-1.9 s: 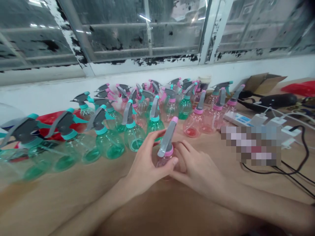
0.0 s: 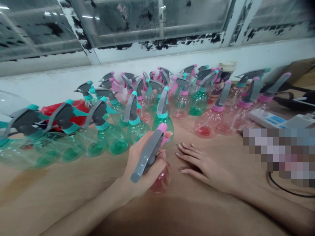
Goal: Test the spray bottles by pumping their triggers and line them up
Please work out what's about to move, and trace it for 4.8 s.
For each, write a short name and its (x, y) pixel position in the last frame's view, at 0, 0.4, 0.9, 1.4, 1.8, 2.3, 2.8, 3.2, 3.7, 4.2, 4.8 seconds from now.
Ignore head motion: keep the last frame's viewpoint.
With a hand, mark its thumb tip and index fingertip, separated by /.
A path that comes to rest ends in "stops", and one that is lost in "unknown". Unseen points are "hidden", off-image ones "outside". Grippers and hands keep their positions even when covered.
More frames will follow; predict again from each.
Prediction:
pink spray bottle with grey head: (157, 161) (155, 161) (154, 163) (154, 162) stops
left hand: (164, 153)/(168, 142) (164, 154)/(171, 144) (161, 155)/(167, 152) unknown
right hand: (184, 172)/(175, 154) (184, 172)/(177, 152) (185, 172)/(177, 152) (185, 170)/(181, 150) stops

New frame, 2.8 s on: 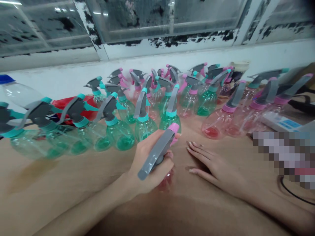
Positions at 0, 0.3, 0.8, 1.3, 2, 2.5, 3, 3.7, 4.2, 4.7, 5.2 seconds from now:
pink spray bottle with grey head: (162, 159) (162, 159) (161, 159) (160, 157) (161, 158) (160, 159) (177, 158) (200, 156) (210, 141) (196, 117) (192, 114)
left hand: (169, 156)/(180, 145) (170, 156)/(180, 147) (168, 157)/(176, 151) (167, 154)/(177, 145) (168, 154)/(179, 146) (167, 158)/(174, 152) unknown

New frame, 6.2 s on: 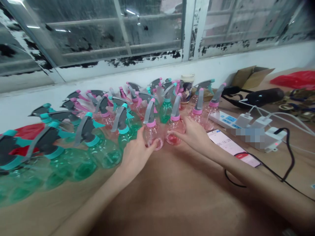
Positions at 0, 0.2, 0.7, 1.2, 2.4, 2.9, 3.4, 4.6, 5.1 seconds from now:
pink spray bottle with grey head: (175, 123) (176, 124) (182, 137) (144, 180) (101, 190) (99, 190) (100, 189) (97, 189) (95, 192)
left hand: (156, 140)/(143, 127) (156, 139)/(143, 128) (151, 147)/(141, 131) (147, 187)/(140, 151) (107, 178)/(120, 157) (108, 180)/(120, 157) (105, 182)/(120, 165) (105, 184)/(121, 165) (102, 188)/(113, 178)
right hand: (170, 131)/(176, 117) (172, 133)/(177, 116) (178, 150)/(183, 133) (132, 218)/(144, 176) (154, 182)/(147, 173) (156, 183)/(148, 172) (156, 184)/(150, 171) stops

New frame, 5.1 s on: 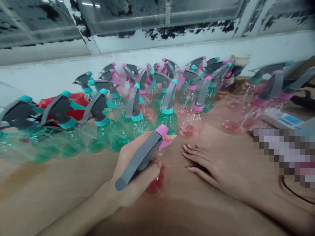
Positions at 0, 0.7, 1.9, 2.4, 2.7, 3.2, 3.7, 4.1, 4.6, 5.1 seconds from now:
left hand: (156, 161)/(166, 153) (157, 154)/(167, 142) (157, 153)/(163, 149) (158, 153)/(169, 139) (159, 152)/(168, 140) (158, 156)/(167, 147) (156, 156)/(161, 153) (156, 156)/(165, 140) (156, 157)/(168, 147) (157, 159)/(163, 154)
right hand: (191, 169)/(183, 155) (191, 169)/(183, 155) (192, 171)/(182, 154) (191, 173)/(183, 154) (191, 175)/(183, 154) (191, 177)/(183, 154) (193, 187)/(184, 154) (192, 186)/(183, 153) (192, 181)/(184, 154) (192, 181)/(183, 154)

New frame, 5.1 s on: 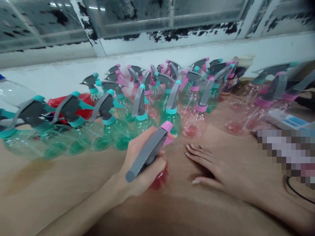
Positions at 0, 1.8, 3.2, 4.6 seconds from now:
pink spray bottle with grey head: (154, 158) (247, 160) (226, 111) (226, 111)
pink spray bottle with grey head: (258, 108) (258, 108) (258, 108) (203, 153)
left hand: (162, 156)/(167, 151) (280, 174)/(260, 127) (210, 150)/(219, 145) (229, 156)/(219, 122)

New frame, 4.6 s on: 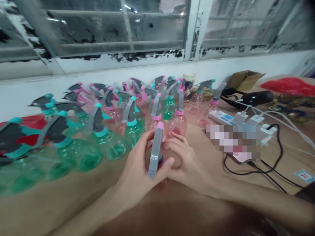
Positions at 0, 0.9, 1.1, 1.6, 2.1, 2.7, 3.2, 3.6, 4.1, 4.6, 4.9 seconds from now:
pink spray bottle with grey head: (158, 159) (112, 179) (111, 179) (113, 177) (114, 177) (113, 177) (115, 175) (116, 173) (115, 173) (111, 175) (113, 170)
left hand: (171, 158)/(162, 132) (113, 173)/(120, 158) (112, 173)/(115, 166) (114, 173)/(124, 151) (121, 171)/(125, 154) (116, 170)/(120, 161) unknown
right hand: (160, 166)/(160, 158) (152, 183)/(146, 165) (152, 185)/(146, 165) (153, 184)/(145, 164) stops

